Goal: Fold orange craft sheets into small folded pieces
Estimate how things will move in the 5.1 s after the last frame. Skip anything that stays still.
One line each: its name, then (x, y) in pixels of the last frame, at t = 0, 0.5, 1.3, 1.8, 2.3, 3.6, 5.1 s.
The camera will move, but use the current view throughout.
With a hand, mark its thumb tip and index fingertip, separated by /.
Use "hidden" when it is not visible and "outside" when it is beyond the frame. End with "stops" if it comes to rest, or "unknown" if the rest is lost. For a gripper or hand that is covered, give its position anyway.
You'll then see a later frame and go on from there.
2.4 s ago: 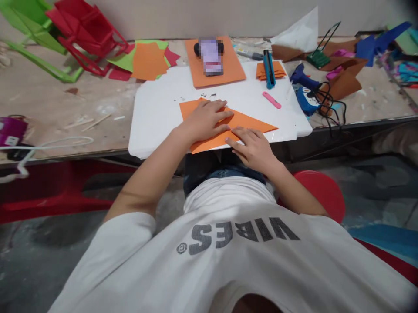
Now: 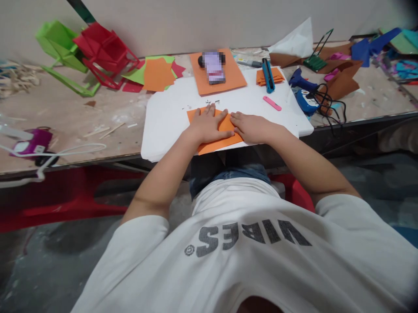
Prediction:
orange craft sheet: (223, 129) (226, 129) (226, 129) (229, 130) (220, 84) (235, 120) (234, 132)
left hand: (233, 133)/(226, 110) (233, 133)/(228, 110) (231, 132)/(226, 111) (230, 126)/(224, 108) (200, 82)/(197, 84) (218, 131)/(192, 97) (224, 155)/(222, 138)
right hand: (235, 130)/(228, 120) (266, 140)/(259, 127) (284, 121)/(277, 119) (247, 119)/(252, 122) (253, 90)/(248, 94) (237, 94)/(233, 96) (248, 137)/(227, 114)

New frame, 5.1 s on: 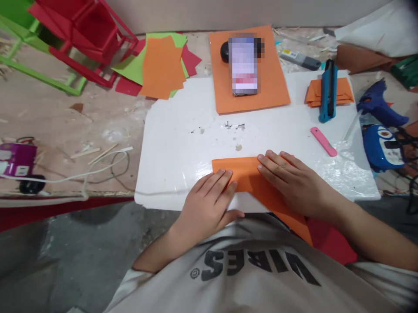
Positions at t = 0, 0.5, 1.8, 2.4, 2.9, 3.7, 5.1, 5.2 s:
orange craft sheet: (260, 181) (257, 182) (255, 182) (255, 183) (255, 184) (261, 181) (274, 194) (265, 206)
left hand: (241, 212)/(241, 182) (251, 228)/(236, 170) (254, 222)/(232, 168) (261, 207)/(241, 162) (265, 203)/(245, 163) (267, 206)/(244, 165) (287, 244)/(288, 256) (263, 259)/(263, 272)
right hand: (276, 185)/(255, 165) (273, 186)/(250, 168) (253, 179)/(234, 157) (251, 179)/(236, 160) (253, 179)/(237, 159) (271, 177)/(259, 154) (315, 185)/(300, 174) (314, 189)/(300, 179)

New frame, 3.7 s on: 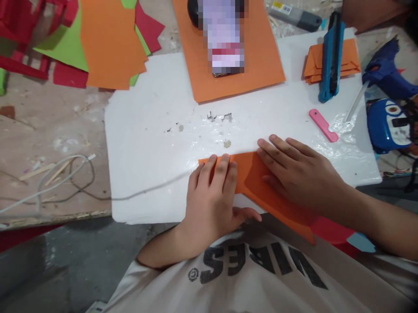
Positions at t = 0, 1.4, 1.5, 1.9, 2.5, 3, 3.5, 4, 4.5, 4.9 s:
orange craft sheet: (256, 178) (272, 197) (263, 212) (222, 190) (230, 168) (232, 173) (227, 160) (230, 164) (231, 166) (228, 163)
small pink cutter: (323, 125) (323, 125) (323, 125) (323, 125) (323, 125) (323, 125) (305, 122) (266, 117) (263, 116) (257, 136)
left hand: (264, 206)/(235, 163) (288, 249)/(290, 259) (265, 271)/(264, 281) (173, 210)/(189, 209) (236, 150)/(234, 128) (236, 145)/(237, 142) (228, 135)/(229, 128) (232, 141)/(230, 139) (236, 149)/(230, 141) (243, 158)/(230, 141)
right hand: (266, 172)/(251, 149) (314, 176)/(299, 167) (314, 180)/(299, 173) (269, 208)/(252, 202) (249, 205)/(239, 197) (285, 159)/(283, 143) (303, 123)/(299, 115) (261, 114)/(257, 122) (259, 112)/(255, 118) (256, 133)/(247, 133)

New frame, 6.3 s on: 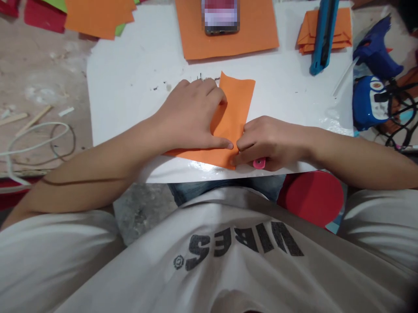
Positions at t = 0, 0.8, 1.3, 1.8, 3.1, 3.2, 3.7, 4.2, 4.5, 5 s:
small pink cutter: (259, 163) (265, 176) (265, 176) (264, 176) (268, 120) (269, 116) (266, 85) (252, 88) (260, 78) (252, 103)
left hand: (231, 146)/(224, 110) (234, 144)/(235, 112) (235, 154)/(244, 127) (238, 159)/(249, 116) (237, 151)/(246, 105) (236, 150)/(246, 105) (235, 148)/(243, 105) (236, 150)/(244, 107) (236, 149)/(244, 106) (237, 149)/(242, 101)
right hand: (244, 158)/(235, 166) (250, 168)/(235, 173) stops

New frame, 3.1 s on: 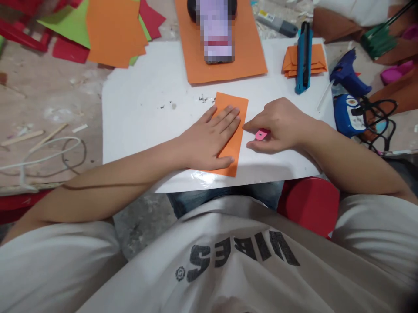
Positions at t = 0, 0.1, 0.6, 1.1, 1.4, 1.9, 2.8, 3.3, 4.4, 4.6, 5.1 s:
small pink cutter: (263, 132) (263, 128) (258, 102) (247, 105) (253, 97) (247, 118) (244, 144) (243, 159) (240, 176) (242, 170) (243, 173)
left hand: (236, 160)/(242, 119) (235, 160)/(242, 119) (234, 158)/(240, 119) (235, 159)/(240, 120) (234, 158)/(240, 120) (236, 158)/(238, 116) (234, 153)/(240, 114) (231, 146)/(239, 114) stops

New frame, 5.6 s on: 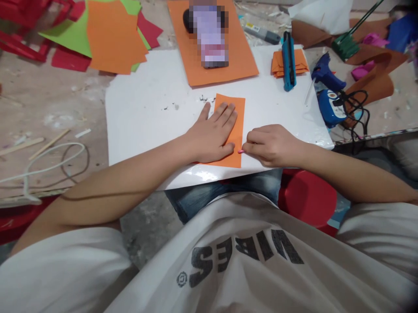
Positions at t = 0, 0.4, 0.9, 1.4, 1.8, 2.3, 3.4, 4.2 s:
orange craft sheet: (225, 135) (226, 136) (226, 137) (226, 137) (226, 137) (225, 138) (230, 96) (228, 156)
small pink cutter: (242, 151) (243, 148) (245, 130) (249, 113) (248, 104) hidden (285, 101) (285, 101)
left hand: (234, 144)/(239, 112) (234, 144)/(236, 113) (232, 143)/(238, 113) (233, 143)/(236, 113) (233, 144)/(236, 114) (230, 132)/(242, 117) (210, 67)/(192, 74) (235, 130)/(235, 105)
right hand: (246, 148)/(248, 152) (246, 149)/(244, 151) (245, 128)/(251, 135) (245, 115)/(250, 120) (246, 105)/(247, 110) (246, 86)/(243, 72) (270, 70)/(269, 55) (243, 108)/(240, 106)

